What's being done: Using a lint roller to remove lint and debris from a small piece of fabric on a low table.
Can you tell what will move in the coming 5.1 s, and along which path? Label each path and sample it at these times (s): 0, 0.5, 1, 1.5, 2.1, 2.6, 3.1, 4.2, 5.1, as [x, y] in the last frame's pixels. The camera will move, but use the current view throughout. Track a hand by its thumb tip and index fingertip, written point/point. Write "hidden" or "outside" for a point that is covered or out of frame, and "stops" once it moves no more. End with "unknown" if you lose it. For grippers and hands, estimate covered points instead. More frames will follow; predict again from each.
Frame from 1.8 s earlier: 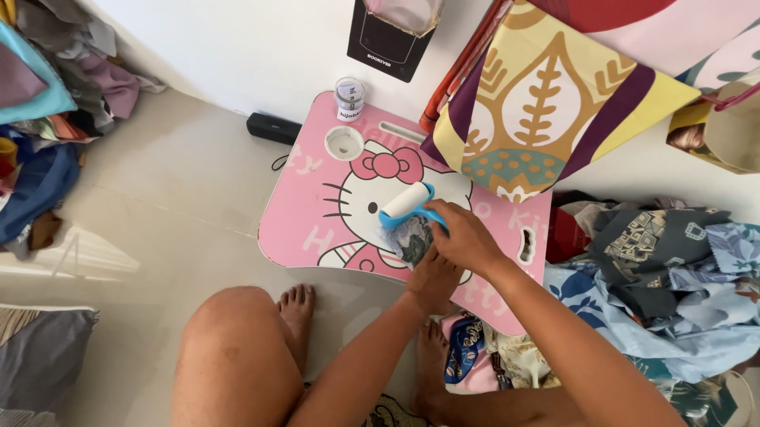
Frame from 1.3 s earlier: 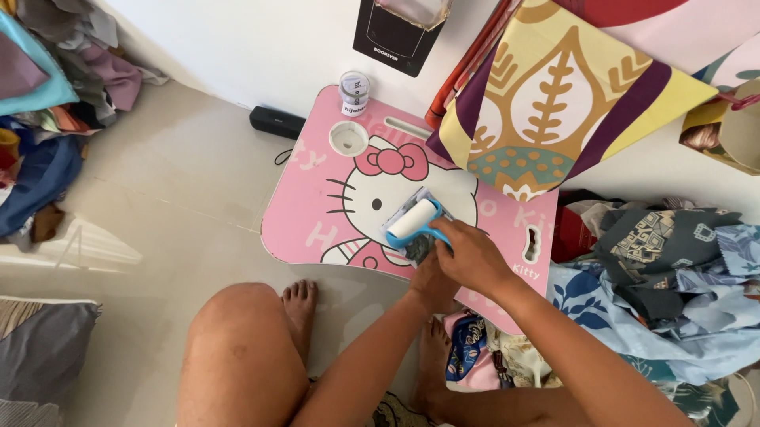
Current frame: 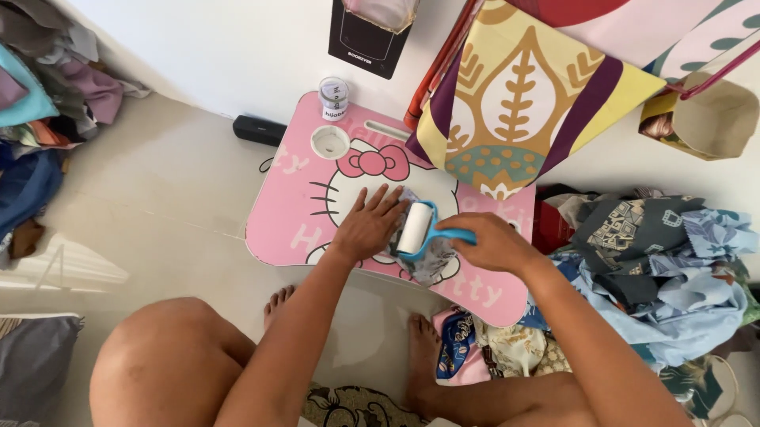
blue lint roller with white roll: [419, 230] [471, 237] [463, 223] [425, 210] [417, 218] [407, 237] [441, 203] [461, 226] [432, 229]
left hand: [400, 222]/[408, 200] [399, 223]/[402, 195] [439, 291]/[441, 257] [436, 297]/[438, 257] [439, 294]/[440, 261] [438, 288]/[436, 263] [403, 259]/[409, 241] [405, 239]/[408, 207] [406, 241]/[406, 209]
right hand: [457, 245]/[439, 229] [511, 248]/[496, 236] [486, 248]/[479, 228] [442, 225]/[442, 213] [431, 236]/[430, 225] [420, 251]/[418, 240] [482, 223]/[473, 202] [494, 231]/[494, 222] [453, 232]/[463, 228]

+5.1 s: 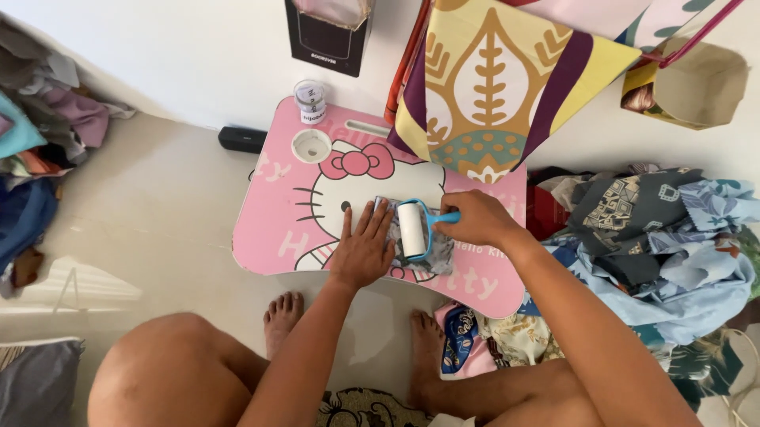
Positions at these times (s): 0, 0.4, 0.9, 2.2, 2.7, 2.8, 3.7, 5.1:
blue lint roller with white roll: [416, 228] [456, 223] [448, 242] [446, 233] [419, 233] [420, 222] [411, 204] [413, 228]
left hand: [392, 242]/[391, 210] [393, 242]/[391, 210] [393, 241]/[391, 209] [373, 224]/[365, 193] [426, 294]/[427, 269] [426, 293]/[427, 268] [433, 287]/[436, 261] [393, 262]/[391, 233]
right hand: [436, 229]/[447, 224] [481, 227]/[490, 223] [474, 247]/[485, 240] [474, 248]/[466, 235] [422, 253]/[426, 246] [423, 240]/[427, 234] [421, 221]/[425, 211] [445, 229]/[435, 214]

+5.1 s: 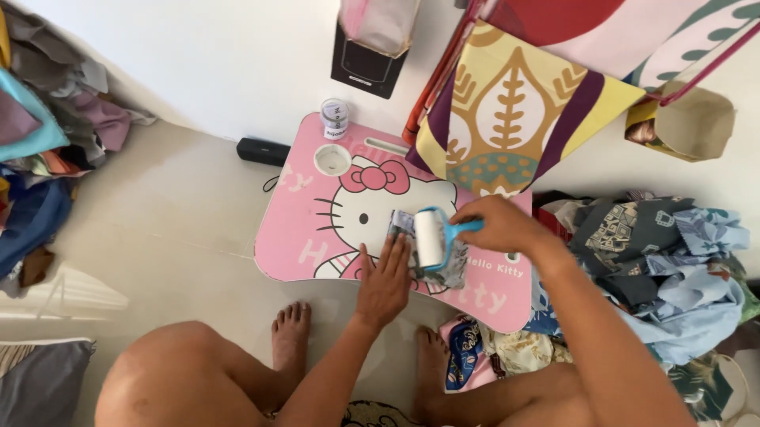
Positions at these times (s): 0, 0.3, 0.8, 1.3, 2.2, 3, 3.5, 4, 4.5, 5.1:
blue lint roller with white roll: [433, 237] [439, 245] [468, 240] [485, 236] [438, 248] [526, 214] [688, 144] [680, 141] stops
small folded gray floral fabric: [427, 251] [427, 251] [427, 251] [427, 251] [427, 251] [427, 251] [427, 251] [415, 252] [422, 251] [422, 232]
left hand: [409, 270]/[410, 242] [411, 269]/[408, 243] [411, 268]/[407, 244] [413, 267]/[409, 242] [414, 268]/[410, 242] [409, 279]/[405, 248] [401, 265]/[395, 237] [394, 234]/[392, 213] [399, 230]/[395, 217] [404, 212]/[409, 197]
right hand: [464, 239]/[454, 225] [463, 238]/[453, 231] [497, 242]/[488, 234] [518, 245]/[512, 230] [468, 251]/[459, 238] [571, 236]/[567, 219] [686, 183]/[710, 167] [691, 183]/outside [460, 248]/[462, 219] [479, 225]/[483, 203]

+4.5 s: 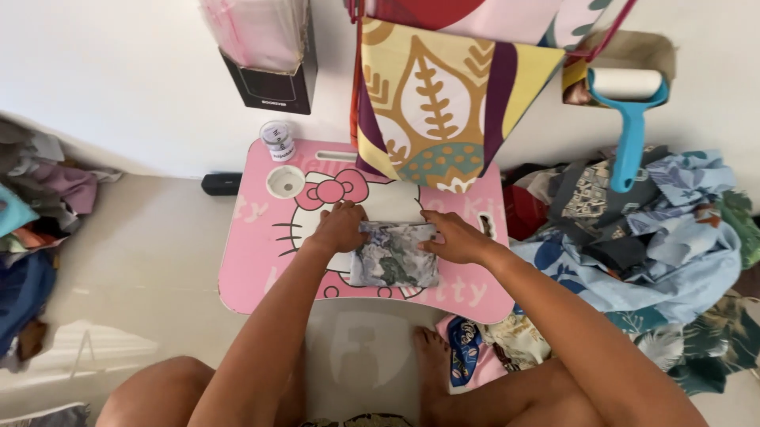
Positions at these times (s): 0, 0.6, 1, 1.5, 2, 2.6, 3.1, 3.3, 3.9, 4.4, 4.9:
blue lint roller with white roll: [627, 93] [627, 93] [627, 93] [627, 93] [627, 93] [627, 93] [629, 100] [629, 99] [407, 225] [360, 233] [395, 222]
small folded gray floral fabric: [394, 254] [386, 236] [389, 235] [397, 227] [392, 231] stops
left hand: [368, 237]/[363, 223] [360, 221]/[363, 204] [365, 221]/[374, 204] [353, 247]/[360, 240] [414, 281]/[412, 247] [445, 298]/[430, 250] [434, 303]/[426, 263] [445, 303]/[433, 263] [460, 290]/[443, 248] [459, 317]/[441, 256] [458, 326]/[443, 254]
right hand: [424, 246]/[425, 214] [441, 218]/[442, 195] [422, 241]/[418, 217] [438, 260]/[423, 248] [459, 228]/[450, 206] [453, 248]/[441, 212] [619, 156]/[685, 120] [631, 153]/[659, 119] [436, 244]/[418, 229] [379, 241]/[363, 232] [415, 229]/[400, 218]

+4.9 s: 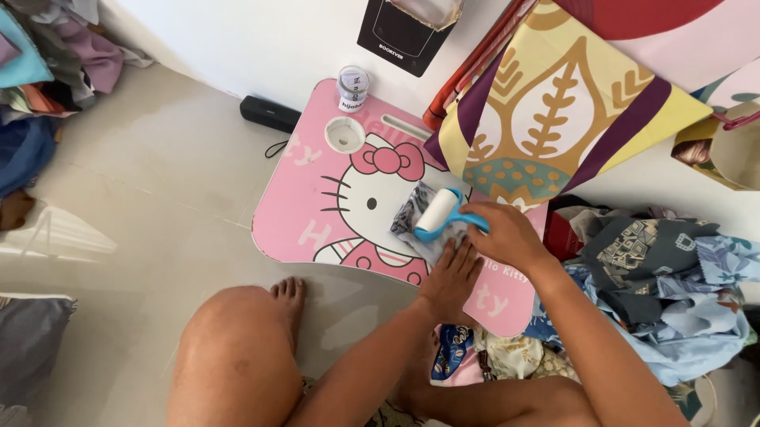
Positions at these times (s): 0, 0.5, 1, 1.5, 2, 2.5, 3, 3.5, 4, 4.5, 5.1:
blue lint roller with white roll: [441, 213] [436, 227] [411, 216] [425, 195] [471, 210] [464, 251] [454, 216] [454, 229] [478, 254] [477, 229] [753, 177]
left hand: [473, 333]/[478, 259] [479, 307]/[479, 255] [467, 324]/[476, 254] [471, 329]/[476, 258] [405, 218]/[412, 193] [414, 223]/[416, 195] [416, 223]/[416, 195] [417, 222]/[417, 194] [418, 223]/[417, 195] [419, 224]/[419, 195] [409, 234]/[412, 204]
right hand: [474, 230]/[460, 214] [473, 237]/[457, 223] [445, 226]/[431, 213] [458, 208]/[444, 196] [507, 233]/[496, 214] [503, 268]/[488, 254] [491, 235]/[477, 219] [491, 250]/[478, 232] [516, 267]/[500, 255] [507, 250]/[498, 234] [737, 242]/outside

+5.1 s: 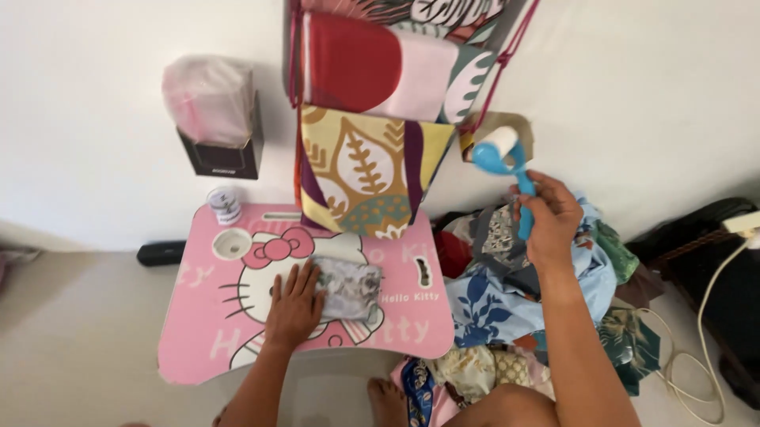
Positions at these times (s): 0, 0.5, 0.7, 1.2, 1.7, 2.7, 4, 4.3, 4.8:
small folded gray floral fabric: [347, 289] [347, 289] [347, 289] [347, 289] [360, 283] stops
small white printed label: hidden hidden hidden hidden hidden [224, 188] [238, 195] stops
left hand: [324, 296]/[318, 270] [325, 297]/[308, 269] [319, 291]/[305, 268] [236, 262]/[236, 258] [227, 197]/[226, 197] [205, 186]/[207, 181] [218, 194]/[222, 191] [219, 190]/[220, 186] [224, 200]/[225, 192]
right hand: [523, 196]/[530, 173] [507, 185]/[515, 168] [514, 179]/[526, 167] [528, 212]/[509, 246] [368, 313]/[360, 300] [389, 277]/[382, 273] [388, 269]/[381, 270] stops

